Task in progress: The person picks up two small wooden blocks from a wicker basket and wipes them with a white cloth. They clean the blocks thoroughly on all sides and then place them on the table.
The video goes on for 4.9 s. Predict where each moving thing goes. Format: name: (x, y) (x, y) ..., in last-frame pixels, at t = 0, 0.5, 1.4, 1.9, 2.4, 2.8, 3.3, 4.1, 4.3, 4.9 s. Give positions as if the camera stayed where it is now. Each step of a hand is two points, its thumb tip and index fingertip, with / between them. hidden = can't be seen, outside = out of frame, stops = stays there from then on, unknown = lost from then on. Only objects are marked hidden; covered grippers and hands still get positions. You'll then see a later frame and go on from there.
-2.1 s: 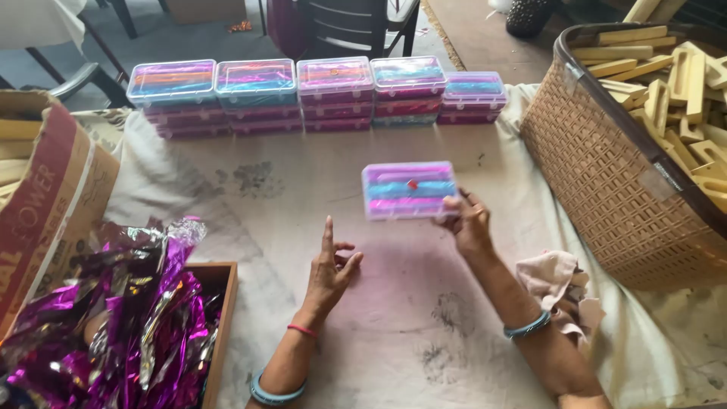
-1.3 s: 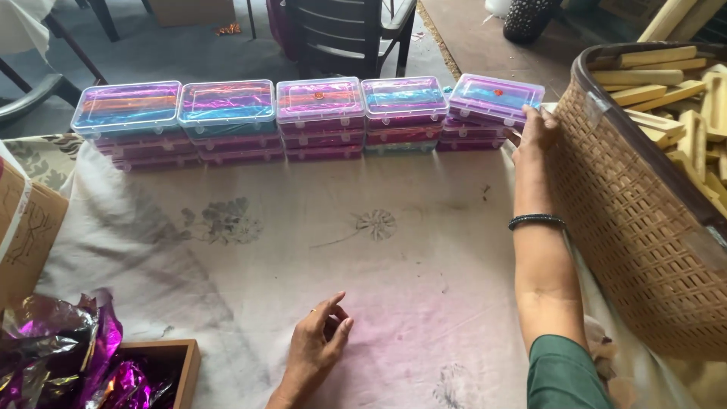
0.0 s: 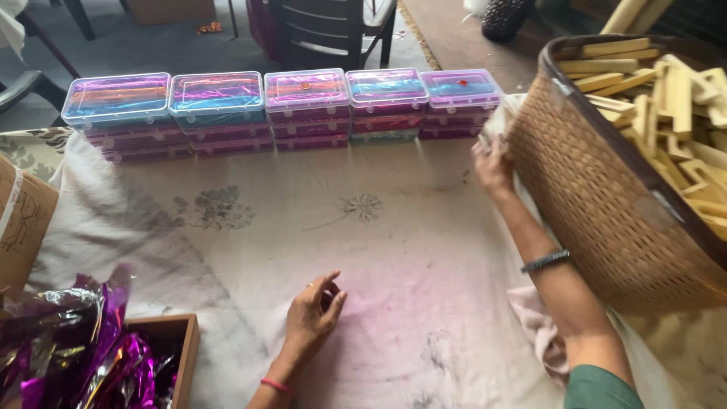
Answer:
clear plastic box with pink and blue contents and red sticker: (461, 89) (461, 89) (471, 98) (470, 100) (478, 97) stops
left hand: (343, 295)/(338, 273) (344, 312)/(342, 291) (348, 319)/(347, 297) (346, 320)/(345, 301) (348, 312)/(346, 294) (346, 307)/(345, 290) (342, 306)/(342, 288) (347, 307)/(347, 289) stops
right hand: (477, 145)/(494, 132) (502, 130)/(521, 111) (507, 105)/(513, 107) (510, 102)/(502, 114) (476, 164)/(478, 163) (577, 274)/(577, 255) outside outside outside (629, 157)/(646, 128)

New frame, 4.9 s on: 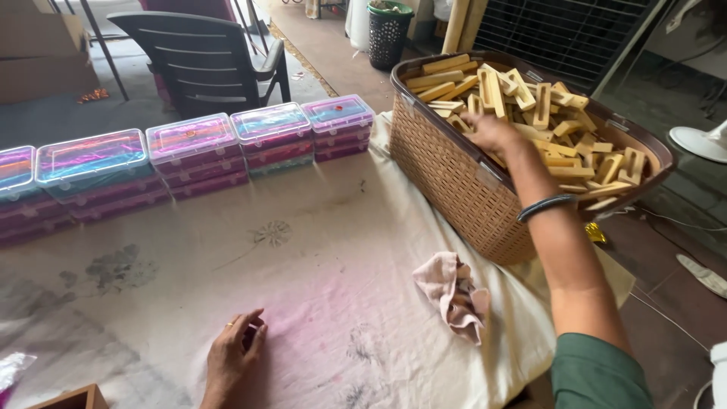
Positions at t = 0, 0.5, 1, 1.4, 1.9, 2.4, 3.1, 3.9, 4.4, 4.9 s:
white wiping cloth: (452, 294) (452, 294) (452, 294) (452, 294) (452, 294) (452, 294) (452, 294) (458, 295) (313, 309) (243, 336)
slotted wooden block: hidden hidden hidden hidden hidden (551, 135) (345, 297) (359, 297) (273, 287) (272, 300)
wooden block with two small holes: hidden hidden hidden hidden hidden (522, 170) (350, 303) (361, 324) stops
left hand: (263, 328)/(260, 311) (262, 325)/(260, 309) (260, 324)/(258, 309) (260, 329)/(258, 314) (261, 327)/(258, 313) (266, 326)/(264, 314) (265, 321)/(264, 309) (336, 312)/(331, 280) (255, 304)/(274, 304) (250, 312)/(265, 320)
right hand: (456, 139)/(463, 116) (503, 104)/(520, 81) (543, 149)/(555, 141) (521, 166)/(529, 140) (523, 161)/(505, 130) (539, 131)/(533, 124) (366, 260)/(375, 236) (460, 292)/(459, 268) (316, 277)/(317, 263) (261, 327)/(262, 314)

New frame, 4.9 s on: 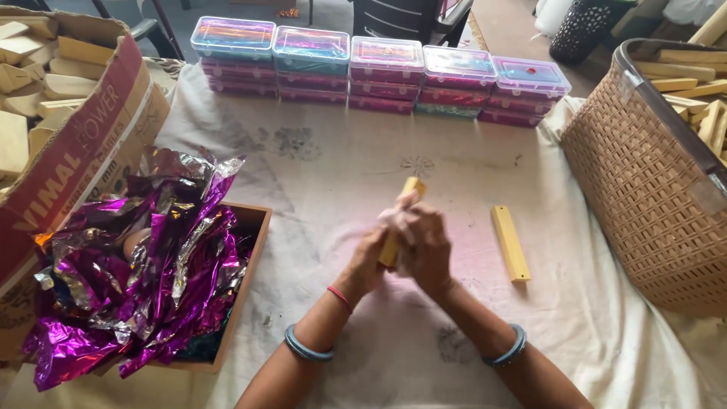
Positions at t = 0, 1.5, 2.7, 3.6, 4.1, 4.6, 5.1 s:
white wiping cloth: (400, 216) (406, 219) (443, 224) (436, 220) (387, 259) (402, 228) (420, 218)
slotted wooden block: (401, 219) (397, 218) (409, 241) (401, 236) (373, 211) (402, 238) (400, 268)
left hand: (387, 215)/(397, 228) (388, 215)/(405, 219) (418, 240)/(419, 228) (396, 224)/(406, 240) (366, 202)/(378, 217) (396, 225)/(414, 227) (395, 230)/(416, 231)
right hand: (397, 228)/(403, 217) (408, 230)/(414, 204) (448, 203)/(445, 200) (427, 218)/(422, 209) (386, 259)/(373, 242) (398, 241)/(390, 226) (413, 224)/(407, 212)

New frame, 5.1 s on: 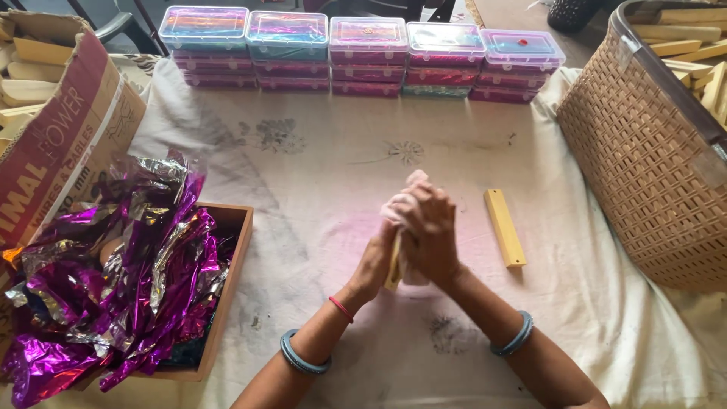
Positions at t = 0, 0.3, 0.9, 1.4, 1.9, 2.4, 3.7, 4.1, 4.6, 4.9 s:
white wiping cloth: (406, 216) (424, 234) (409, 232) (391, 257) (403, 231) (392, 243) (406, 253) (407, 235) (386, 239) (435, 226)
slotted wooden block: (395, 264) (408, 251) (393, 241) (384, 217) (380, 211) (374, 219) (397, 213) (394, 214) (393, 201) (420, 226)
left hand: (387, 226)/(408, 226) (415, 239)/(413, 233) (405, 229)/(400, 234) (385, 216)/(386, 219) (381, 213)/(378, 211) (385, 218)/(387, 217) (396, 226)/(394, 208) (378, 217)/(381, 209) (382, 226)/(393, 219) (400, 240)/(414, 220)
right hand: (403, 220)/(397, 207) (432, 200)/(418, 198) (407, 210)/(415, 194) (391, 234)/(395, 226) (415, 212)/(416, 202) (396, 224)/(395, 206) (403, 230)/(406, 214) (413, 225)/(414, 211) (391, 233)/(386, 215) (451, 191)/(447, 180)

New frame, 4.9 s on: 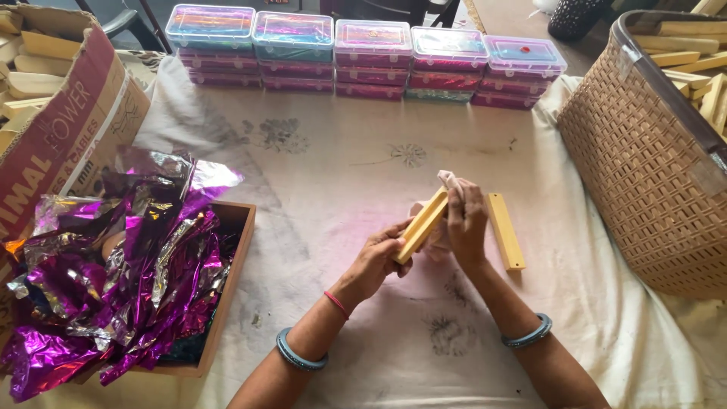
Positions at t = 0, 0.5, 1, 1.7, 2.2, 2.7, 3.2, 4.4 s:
white wiping cloth: (436, 225) (429, 234) (433, 230) (422, 226) (424, 231) (431, 228) (446, 225) (441, 228)
slotted wooden block: (421, 225) (410, 226) (423, 221) (401, 229) (404, 237) (410, 236) (421, 229) (416, 226)
left hand: (401, 239)/(415, 219) (391, 223)/(406, 223) (407, 230)/(423, 236) (387, 217)/(404, 236) (380, 217)/(409, 240) (404, 229)/(414, 246) (409, 233)/(411, 236) (412, 235)/(416, 234)
right hand: (453, 191)/(449, 180) (446, 196)/(440, 185) (446, 193)/(444, 182) (431, 207)/(421, 187) (428, 208)/(422, 192) (438, 202)/(435, 185) (458, 190)/(453, 194) (450, 191)/(447, 202)

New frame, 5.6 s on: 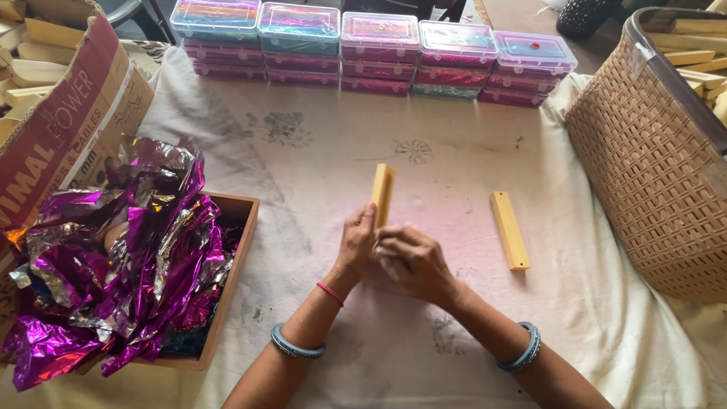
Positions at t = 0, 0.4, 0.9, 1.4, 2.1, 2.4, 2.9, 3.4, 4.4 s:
white wiping cloth: (390, 259) (389, 260) (405, 231) (394, 267) (387, 245) (410, 246) (395, 260) (423, 251) (379, 272)
slotted wooden block: (381, 202) (384, 211) (403, 232) (378, 217) (391, 222) (402, 246) (380, 223) (406, 247) (360, 209)
left hand: (371, 206)/(382, 220) (364, 202)/(391, 209) (398, 224)/(414, 224) (377, 209)/(387, 223) (367, 212)/(398, 211) (384, 222)/(412, 218) (368, 209)/(385, 213) (418, 236)/(422, 231) (348, 197)/(366, 198)
right hand: (385, 250)/(381, 247) (386, 252)/(381, 239) (400, 228)/(395, 215) (393, 235)/(391, 221) (388, 245)/(382, 223) (415, 220)/(412, 204) (401, 245)/(388, 237) (432, 207)/(422, 194) (377, 254)/(373, 228)

